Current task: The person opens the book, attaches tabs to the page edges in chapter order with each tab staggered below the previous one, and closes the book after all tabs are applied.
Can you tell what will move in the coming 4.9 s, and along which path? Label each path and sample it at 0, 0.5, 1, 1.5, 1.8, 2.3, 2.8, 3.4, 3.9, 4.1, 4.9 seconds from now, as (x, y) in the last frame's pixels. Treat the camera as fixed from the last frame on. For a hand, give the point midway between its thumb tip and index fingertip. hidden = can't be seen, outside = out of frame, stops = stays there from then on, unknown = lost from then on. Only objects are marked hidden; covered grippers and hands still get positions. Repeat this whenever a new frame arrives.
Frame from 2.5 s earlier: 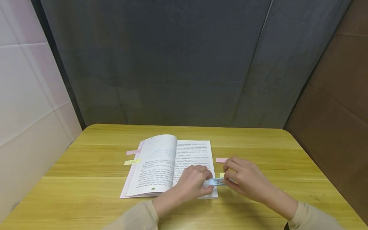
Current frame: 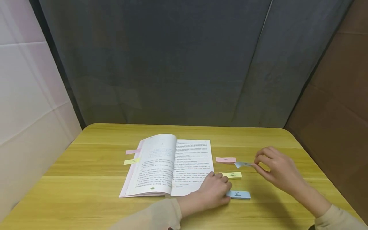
single blue sticky tab: (244, 164) (241, 165) (231, 165) (218, 169) (215, 174) (217, 182) (219, 185) (220, 187) stops
left hand: (220, 193) (219, 194) (204, 183) (186, 179) (187, 179) (193, 183) (199, 188) (205, 194) (205, 195) (205, 195) (200, 197)
right hand: (245, 166) (243, 166) (232, 165) (218, 168) (216, 172) (217, 178) (218, 181) (219, 183) stops

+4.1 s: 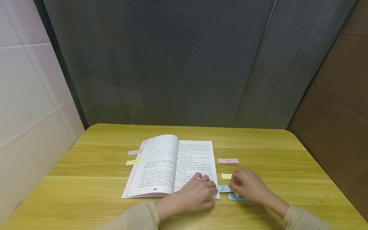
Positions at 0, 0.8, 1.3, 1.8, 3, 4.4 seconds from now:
left hand: (207, 197) (202, 198) (202, 198) (202, 197) (153, 187) unknown
right hand: (223, 184) (222, 186) (221, 187) (219, 184) (204, 183) unknown

